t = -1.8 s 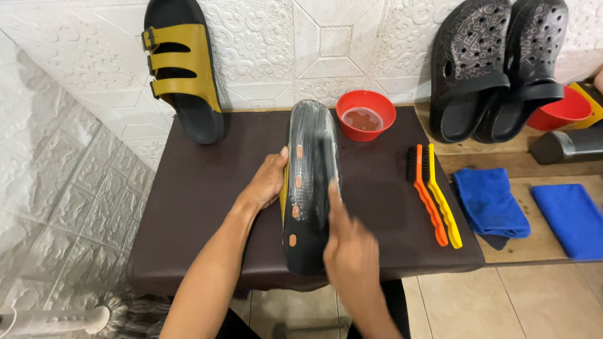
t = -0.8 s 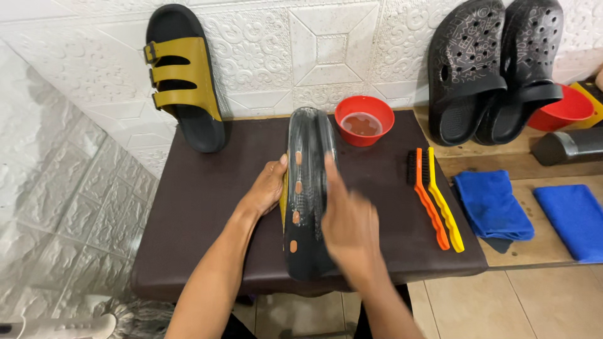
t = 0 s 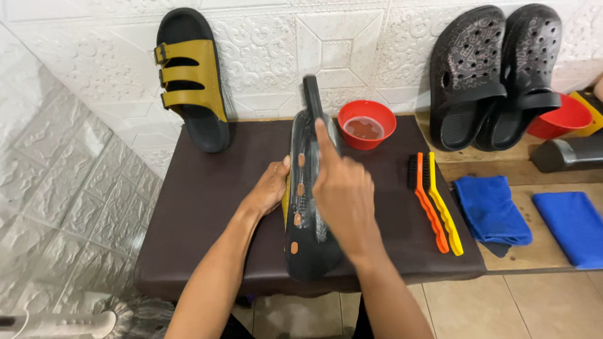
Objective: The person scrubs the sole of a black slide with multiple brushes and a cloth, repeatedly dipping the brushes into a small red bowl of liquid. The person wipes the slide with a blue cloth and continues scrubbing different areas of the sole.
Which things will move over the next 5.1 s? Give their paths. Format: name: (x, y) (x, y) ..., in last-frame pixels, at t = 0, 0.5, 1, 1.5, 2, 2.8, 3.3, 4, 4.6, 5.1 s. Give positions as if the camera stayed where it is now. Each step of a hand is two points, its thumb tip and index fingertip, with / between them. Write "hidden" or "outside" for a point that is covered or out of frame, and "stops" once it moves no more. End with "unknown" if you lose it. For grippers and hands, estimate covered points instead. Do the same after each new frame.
black brush: (318, 122) (321, 137) (325, 226) (345, 218) (352, 175) (406, 201) stops
orange brush: (428, 202) (428, 202) (428, 202) (428, 202) (428, 202) (428, 202) (426, 200) (313, 215) (306, 181) (304, 122)
left hand: (294, 152)/(307, 180) (292, 159)/(311, 174) (289, 158)/(308, 179) (290, 160)/(312, 179) (290, 161)/(310, 179) (279, 142)/(304, 162) (283, 144)/(299, 170) (284, 149)/(299, 168) stops
right hand: (328, 168)/(320, 129) (334, 186)/(324, 143) (342, 263)/(327, 224) (347, 255)/(347, 219) (351, 211)/(351, 178) (409, 211)/(410, 199) (426, 208)/(433, 204) (326, 249)/(323, 220) (324, 221)/(316, 187) (317, 167)/(309, 130)

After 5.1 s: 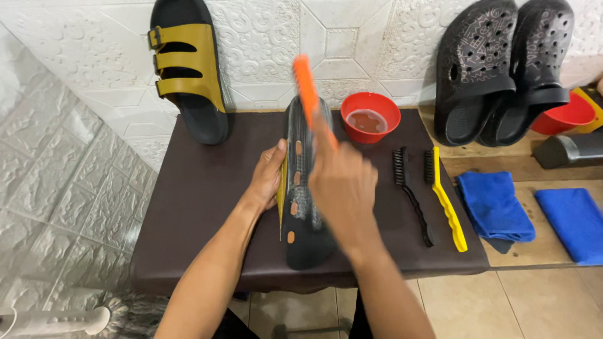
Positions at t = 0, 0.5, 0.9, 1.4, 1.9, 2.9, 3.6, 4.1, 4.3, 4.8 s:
black slide with yellow straps and orange sole tabs: (303, 183) (305, 183) (312, 180) (310, 184) (312, 184) (313, 185) (314, 186) stops
orange brush: (315, 111) (316, 107) (321, 226) (331, 185) (336, 115) (348, 151) (345, 129) (349, 125) (345, 115) (363, 204)
left hand: (287, 139)/(299, 158) (286, 145)/(302, 165) (283, 142)/(302, 161) (287, 142)/(299, 164) (290, 142)/(302, 164) (286, 146)/(308, 167) (292, 142)/(304, 171) (292, 146)/(302, 173) (291, 148)/(299, 175) (289, 151)/(305, 178)
right hand: (323, 159)/(315, 121) (322, 151)/(319, 117) (332, 259)/(324, 224) (331, 233)/(327, 198) (336, 168)/(332, 136) (349, 189)/(348, 151) (352, 160)/(346, 125) (355, 154)/(350, 122) (350, 145)/(345, 114) (358, 243)/(364, 208)

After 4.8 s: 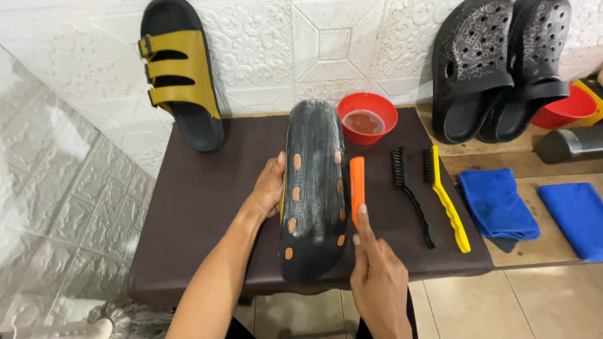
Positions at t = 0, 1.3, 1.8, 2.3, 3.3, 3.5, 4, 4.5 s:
black slide with yellow straps and orange sole tabs: (314, 190) (308, 192) (311, 190) (308, 191) (308, 191) (315, 193) (308, 184) (299, 183)
orange brush: (359, 207) (316, 173) (299, 209) (303, 238) (437, 190) (430, 189) (427, 194) (427, 194)
yellow brush: (447, 199) (447, 199) (447, 199) (447, 199) (447, 199) (447, 199) (449, 184) (309, 179)
left hand: (284, 154)/(302, 181) (289, 148)/(300, 176) (283, 150)/(283, 177) (277, 150)/(280, 181) (287, 148)/(300, 172) (286, 144)/(309, 165) (287, 141)/(300, 151) (272, 138)/(290, 157)
right hand: (358, 245)/(362, 210) (332, 216)/(319, 186) (326, 242)/(306, 209) (325, 274)/(311, 237) (437, 196)/(436, 199) (431, 194)/(433, 193) (452, 191)/(457, 194) (343, 213)/(324, 189)

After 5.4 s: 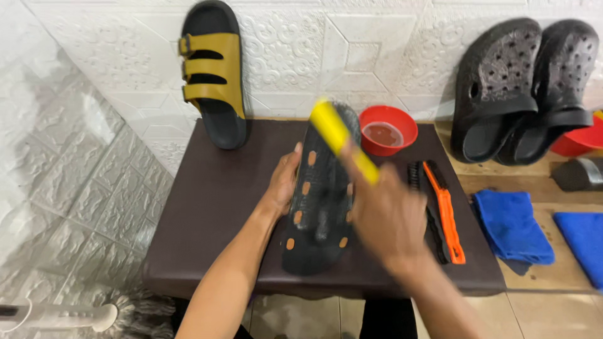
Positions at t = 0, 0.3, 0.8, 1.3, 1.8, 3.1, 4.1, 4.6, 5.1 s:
yellow brush: (348, 147) (354, 153) (355, 129) (355, 141) (352, 142) (312, 173) (354, 102) (408, 194) (473, 204)
left hand: (300, 148)/(312, 170) (297, 146)/(309, 170) (301, 144)/(310, 169) (299, 144)/(309, 168) (299, 146)/(306, 173) (292, 146)/(299, 171) (300, 146)/(312, 172) (296, 146)/(311, 164) (308, 143)/(323, 171)
right hand: (361, 183)/(345, 150) (352, 211)/(355, 160) (352, 167)/(359, 129) (352, 179)/(356, 144) (348, 182)/(353, 145) (315, 230)/(313, 176) (354, 139)/(355, 105) (410, 223)/(408, 195) (472, 207)/(471, 202)

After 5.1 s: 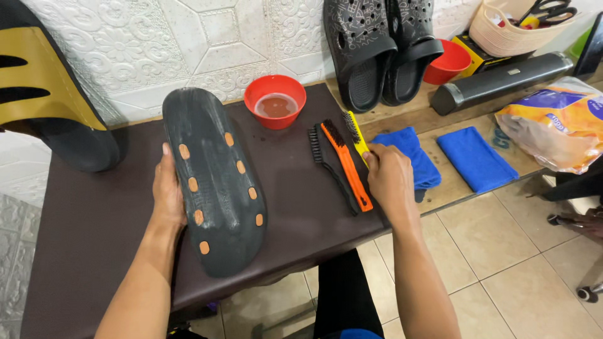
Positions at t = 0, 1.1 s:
right hand: (366, 153)/(365, 148) (336, 175)/(337, 173)

